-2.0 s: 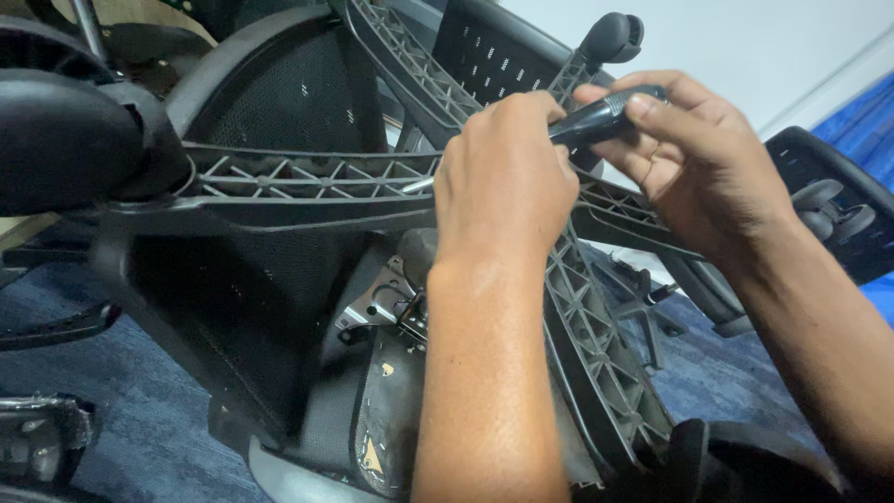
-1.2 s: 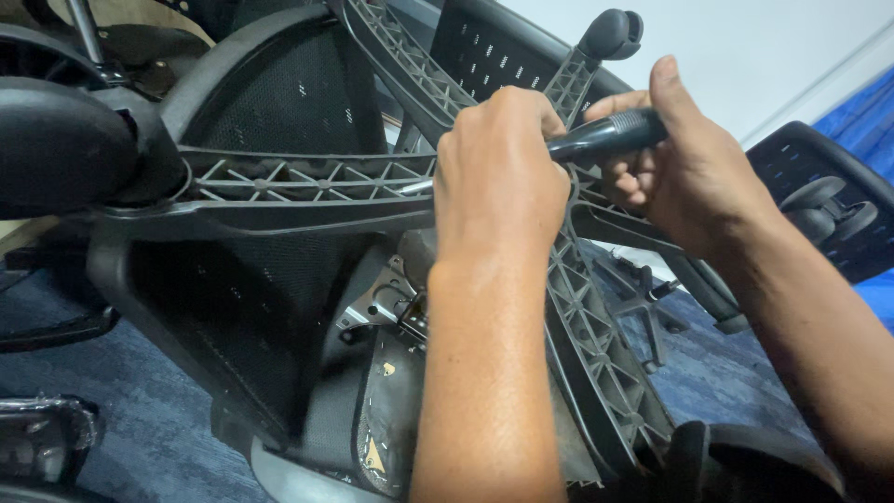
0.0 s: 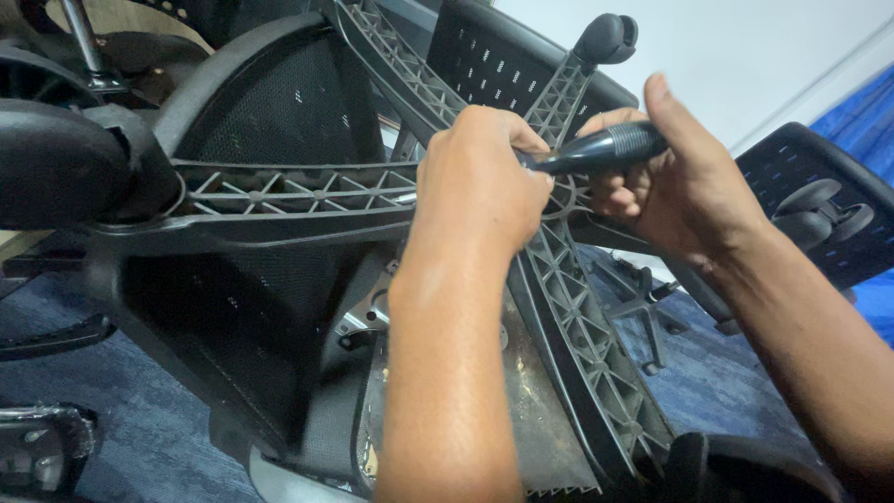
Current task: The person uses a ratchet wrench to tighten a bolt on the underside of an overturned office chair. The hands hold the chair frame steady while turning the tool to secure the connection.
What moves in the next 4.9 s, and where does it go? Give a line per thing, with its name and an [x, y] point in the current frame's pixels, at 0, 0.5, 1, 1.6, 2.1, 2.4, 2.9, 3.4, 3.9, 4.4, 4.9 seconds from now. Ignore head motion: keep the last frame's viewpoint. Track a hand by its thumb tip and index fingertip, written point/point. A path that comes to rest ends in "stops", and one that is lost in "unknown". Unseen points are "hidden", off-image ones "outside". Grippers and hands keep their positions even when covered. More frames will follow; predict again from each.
black-handled screwdriver: [564, 159] [567, 157] [568, 160] [572, 153] [565, 134] [563, 137] [564, 130] [568, 132] [568, 147] [573, 144] [575, 164]
left hand: [534, 181]/[541, 150] [555, 178]/[548, 165] [546, 192]/[526, 182] [542, 192]/[526, 178] [522, 151]/[526, 148] [530, 189]/[515, 173] [527, 164]/[526, 157] [533, 155]/[536, 147] [531, 180]/[526, 165] [538, 168]/[534, 167] [545, 187]/[541, 180]
right hand: [654, 82]/[588, 146] [623, 110]/[595, 145] [629, 107]/[597, 146] [634, 86]/[597, 138] [661, 32]/[656, 159] [650, 76]/[601, 112] [638, 55]/[602, 106] [668, 20]/[590, 128] [631, 108]/[585, 126] [625, 87]/[592, 127] [613, 135]/[587, 155]

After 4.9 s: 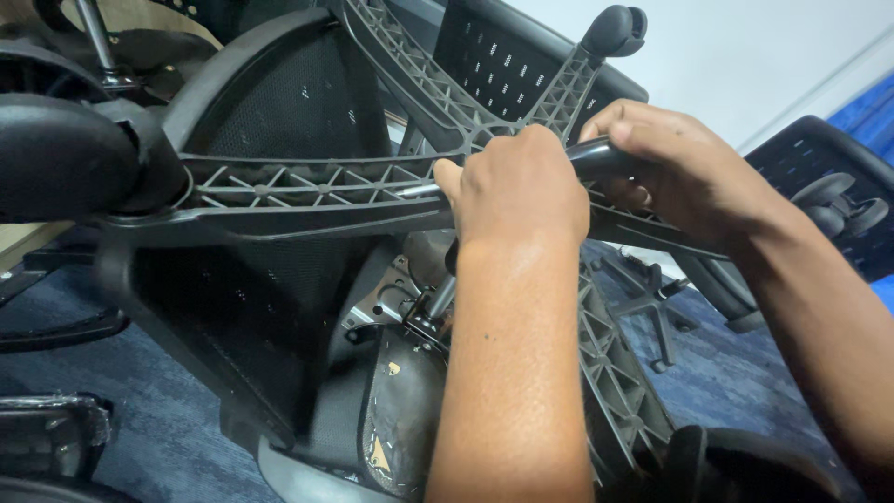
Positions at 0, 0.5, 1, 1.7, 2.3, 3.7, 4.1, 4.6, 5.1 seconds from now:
left hand: [551, 183]/[546, 176] [557, 201]/[551, 187] [575, 196]/[555, 179] [548, 188]/[543, 181] [547, 173]/[549, 178] [583, 178]/[558, 166] [575, 190]/[548, 205] [575, 160]/[558, 170] [574, 161]/[561, 159]
right hand: [620, 130]/[593, 150] [611, 147]/[591, 169] [612, 152]/[593, 158] [628, 135]/[596, 155] [623, 144]/[599, 138] [645, 77]/[597, 152] [619, 130]/[603, 157] [629, 111]/[605, 144] [628, 120]/[605, 159]

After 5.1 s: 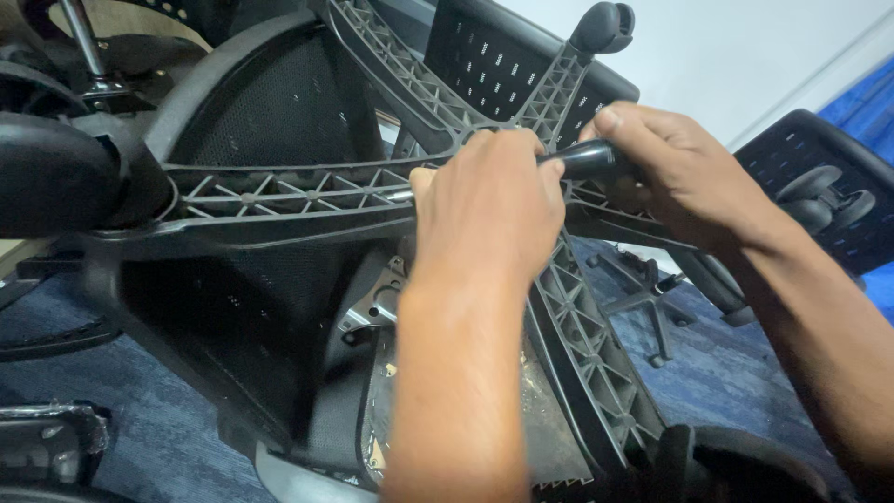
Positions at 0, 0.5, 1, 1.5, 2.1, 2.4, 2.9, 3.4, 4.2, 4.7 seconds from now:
black-handled screwdriver: [570, 163] [554, 159] [550, 156] [549, 165] [544, 165] [559, 164] [561, 193] [572, 188] [587, 186] [584, 184]
left hand: [552, 161]/[540, 160] [547, 178]/[523, 159] [514, 158]/[529, 136] [504, 170]/[520, 145] [494, 167]/[508, 153] [527, 187]/[516, 155] [530, 204]/[521, 166] [521, 177]/[533, 190] [571, 213]/[549, 182] [553, 187]/[549, 172]
right hand: [607, 118]/[587, 158] [601, 126]/[590, 150] [612, 106]/[572, 159] [588, 169]/[570, 131] [595, 160]/[579, 141] [602, 163]/[580, 147] [582, 159]/[566, 197] [614, 155]/[586, 182] [607, 179]/[580, 183] [614, 173]/[581, 184]

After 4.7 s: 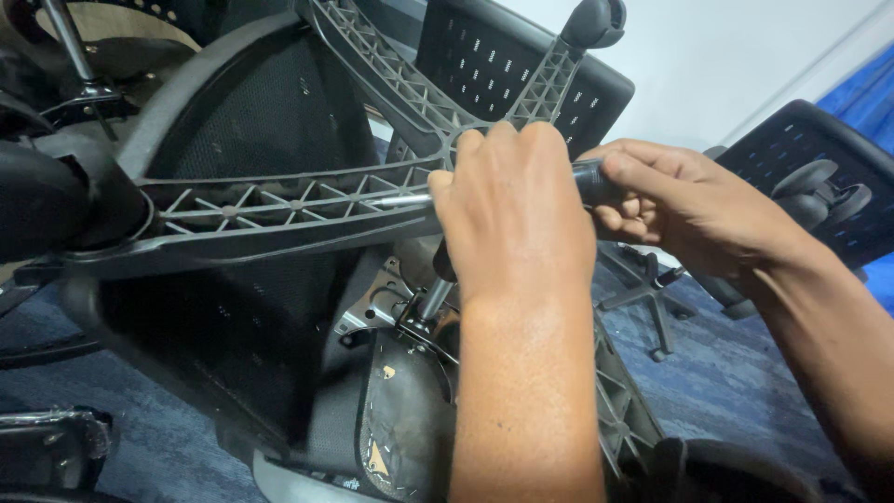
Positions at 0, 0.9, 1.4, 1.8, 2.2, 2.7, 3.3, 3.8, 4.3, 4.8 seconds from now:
black-handled screwdriver: [583, 182] [565, 175] [574, 175] [572, 175] [564, 165] [558, 167] stops
left hand: [550, 185]/[546, 170] [526, 159]/[530, 168] [536, 201]/[541, 190] [542, 214]/[537, 192] [529, 155]/[538, 143] [521, 160]/[531, 146] [521, 155]/[536, 139] [524, 151]/[529, 134] [535, 160]/[531, 136] [529, 126]/[516, 155]
right hand: [613, 170]/[580, 181] [616, 205]/[597, 162] [609, 206]/[578, 157] [599, 191]/[563, 155] [618, 135]/[593, 170] [631, 125]/[568, 150] [632, 89]/[571, 149] [622, 124]/[585, 135] [615, 118]/[579, 155] [610, 120]/[583, 162]

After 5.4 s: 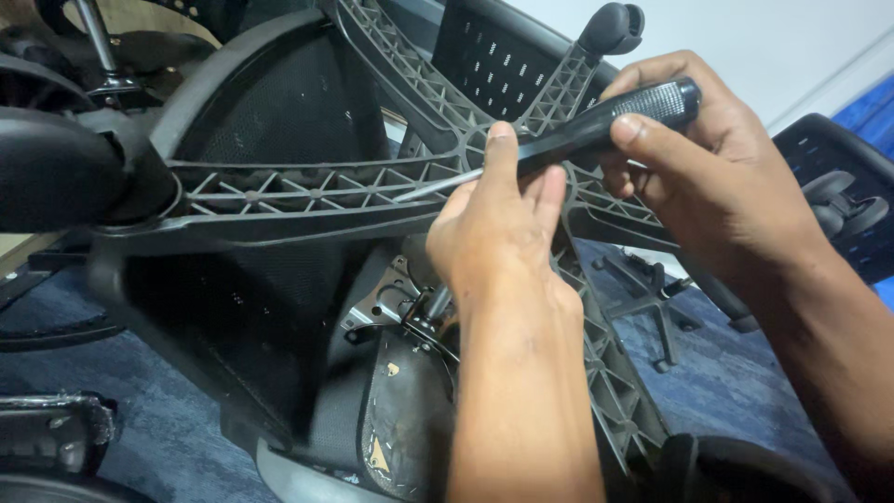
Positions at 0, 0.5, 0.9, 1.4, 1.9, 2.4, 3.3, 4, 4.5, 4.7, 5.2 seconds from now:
black-handled screwdriver: [548, 145] [559, 152] [602, 143] [598, 147] [609, 150] [581, 164] [562, 177] [573, 193] [570, 195] [572, 194] [563, 205]
left hand: [495, 122]/[521, 152] [478, 126]/[498, 203] [503, 43]/[509, 130] [551, 50]/[520, 112] [589, 109]/[525, 55] [556, 159]/[551, 165] [521, 172]/[545, 154] [539, 186]/[545, 173] [539, 206]/[546, 190] [546, 201]/[549, 190] [543, 207]/[557, 185]
right hand: [619, 124]/[611, 96] [644, 96]/[606, 136] [634, 106]/[612, 140] [640, 110]/[613, 148] [641, 115]/[610, 144] [637, 129]/[603, 160] [639, 158]/[603, 157] [631, 193]/[606, 171] [615, 222]/[602, 175] [614, 224]/[598, 180] [618, 226]/[601, 203]

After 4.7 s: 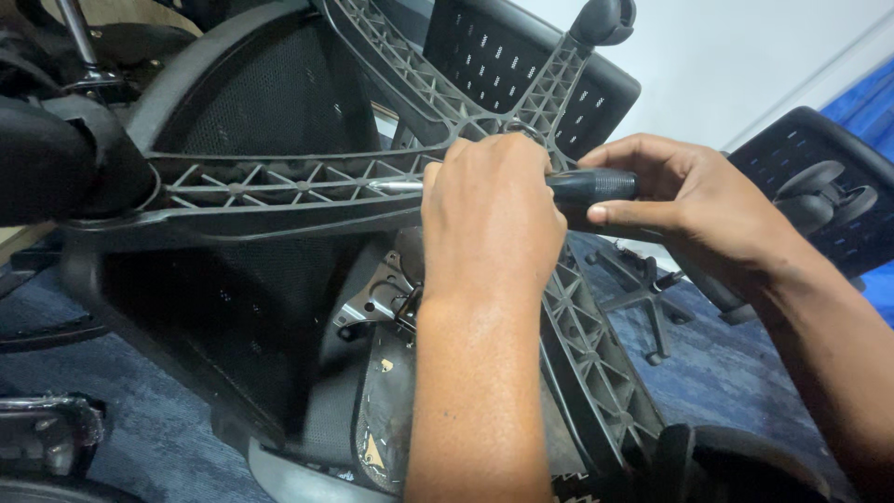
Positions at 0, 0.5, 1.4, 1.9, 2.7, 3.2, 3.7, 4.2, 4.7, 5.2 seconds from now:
black-handled screwdriver: [559, 187] [549, 198] [543, 187] [543, 176] [542, 178] [535, 180] [519, 185] [531, 189] [540, 186] [558, 183]
left hand: [532, 195]/[535, 184] [529, 201]/[542, 178] [523, 188]/[551, 158] [528, 185]/[547, 152] [531, 191]/[544, 167] [530, 193]/[540, 155] [512, 196]/[518, 154] [507, 203]/[531, 178] [512, 201]/[536, 184] [531, 210]/[528, 206]
right hand: [601, 217]/[585, 173] [605, 219]/[588, 196] [604, 219]/[583, 175] [601, 201]/[582, 158] [588, 198]/[568, 171] [593, 204]/[575, 171] [578, 213]/[559, 175] [579, 216]/[564, 186] [595, 185]/[568, 184] [612, 157]/[592, 204]

